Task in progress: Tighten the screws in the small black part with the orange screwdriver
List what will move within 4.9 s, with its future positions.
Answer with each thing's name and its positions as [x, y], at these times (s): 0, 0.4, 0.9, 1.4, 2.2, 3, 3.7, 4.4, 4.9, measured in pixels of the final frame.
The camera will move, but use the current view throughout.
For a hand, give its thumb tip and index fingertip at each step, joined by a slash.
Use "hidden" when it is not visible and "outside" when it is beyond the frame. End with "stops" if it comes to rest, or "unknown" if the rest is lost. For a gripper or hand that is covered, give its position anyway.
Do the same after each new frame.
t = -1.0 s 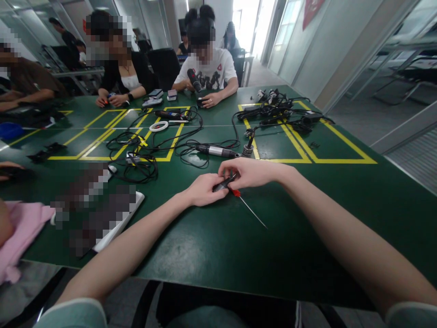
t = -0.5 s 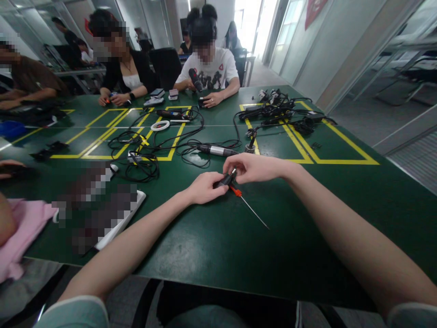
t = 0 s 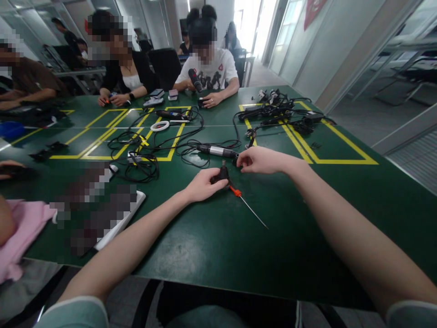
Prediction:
small black part: [221, 177] [217, 169] [214, 167] [211, 164] [222, 179] [224, 186] stops
orange and black screwdriver: [239, 194] [239, 194] [239, 194] [239, 194] [256, 178] [240, 156] [234, 158] [236, 161] [224, 170]
left hand: [227, 181]/[220, 185] [220, 171]/[221, 176] [220, 171]/[217, 176] [216, 164]/[215, 170] [232, 188]/[226, 185] [230, 198]/[236, 182] [232, 195]/[229, 188] [232, 194]/[228, 188] [232, 196]/[227, 194]
right hand: [243, 171]/[239, 170] [230, 175]/[227, 176] [229, 171]/[230, 176] [226, 170]/[227, 173] [240, 169]/[237, 166] [236, 143]/[232, 128] [230, 150]/[224, 138] [223, 153]/[229, 150] [221, 155]/[217, 181]

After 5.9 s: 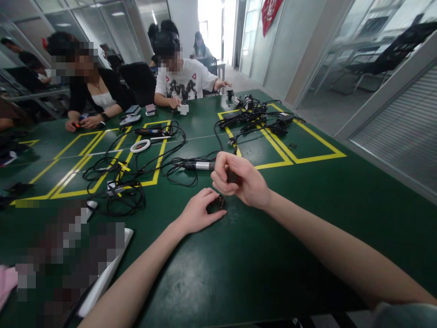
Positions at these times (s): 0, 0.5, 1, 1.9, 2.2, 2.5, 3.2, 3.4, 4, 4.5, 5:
right hand: [225, 158]/[226, 179] [216, 157]/[222, 173] [211, 162]/[211, 186] [214, 183]/[209, 174] [213, 184]/[221, 182] [216, 184]/[213, 174] [215, 196]/[229, 203] [219, 195]/[224, 201] [220, 196]/[221, 207] [219, 196]/[222, 180] [220, 193]/[219, 188]

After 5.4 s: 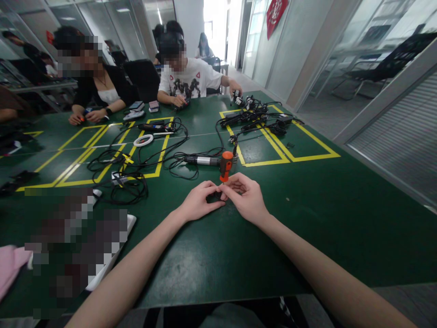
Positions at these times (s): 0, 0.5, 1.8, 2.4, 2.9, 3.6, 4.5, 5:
right hand: [217, 186]/[225, 186] [220, 184]/[217, 189] [222, 183]/[219, 188] [223, 184]/[220, 186] [221, 184]/[221, 188] [232, 178]/[223, 175] [230, 177]/[223, 177] [231, 173]/[220, 176]

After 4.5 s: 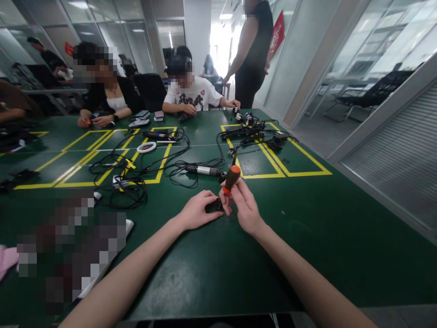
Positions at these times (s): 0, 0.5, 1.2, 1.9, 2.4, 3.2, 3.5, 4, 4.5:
orange and black screwdriver: [227, 190] [229, 183] [226, 189] [222, 190] [221, 183] [222, 182] [223, 185] [221, 182] [222, 186]
right hand: [229, 187]/[222, 186] [230, 183]/[219, 185] [225, 191]/[218, 187] [219, 197]/[226, 166] [210, 184]/[212, 179] [211, 181]/[216, 181] [219, 170]/[219, 172] [215, 176]/[210, 173] [215, 174]/[215, 174]

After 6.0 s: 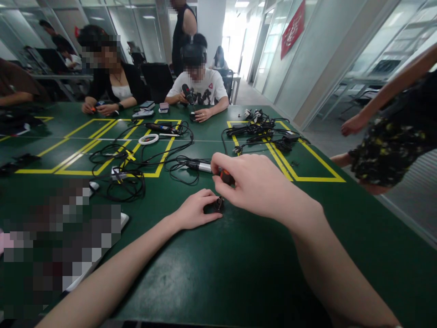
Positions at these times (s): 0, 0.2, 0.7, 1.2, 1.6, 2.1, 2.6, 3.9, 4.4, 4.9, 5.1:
right hand: [218, 178]/[216, 178] [213, 177]/[225, 182] [215, 171]/[226, 178] [220, 169]/[225, 173] [218, 166]/[227, 173] [216, 176]/[221, 175] [222, 178]/[219, 172] [220, 178]/[220, 175] [217, 178]/[225, 180] [215, 174]/[224, 178] [218, 175]/[220, 175]

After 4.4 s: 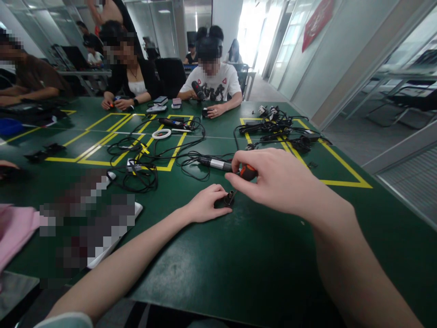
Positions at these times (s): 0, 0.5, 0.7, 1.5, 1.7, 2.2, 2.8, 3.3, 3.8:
right hand: [230, 174]/[238, 177] [229, 170]/[238, 174] [231, 171]/[233, 171] [233, 169]/[235, 169] [228, 166]/[239, 173] [230, 165]/[238, 172] [231, 171]/[233, 170] [227, 168]/[236, 175] [229, 169]/[239, 176]

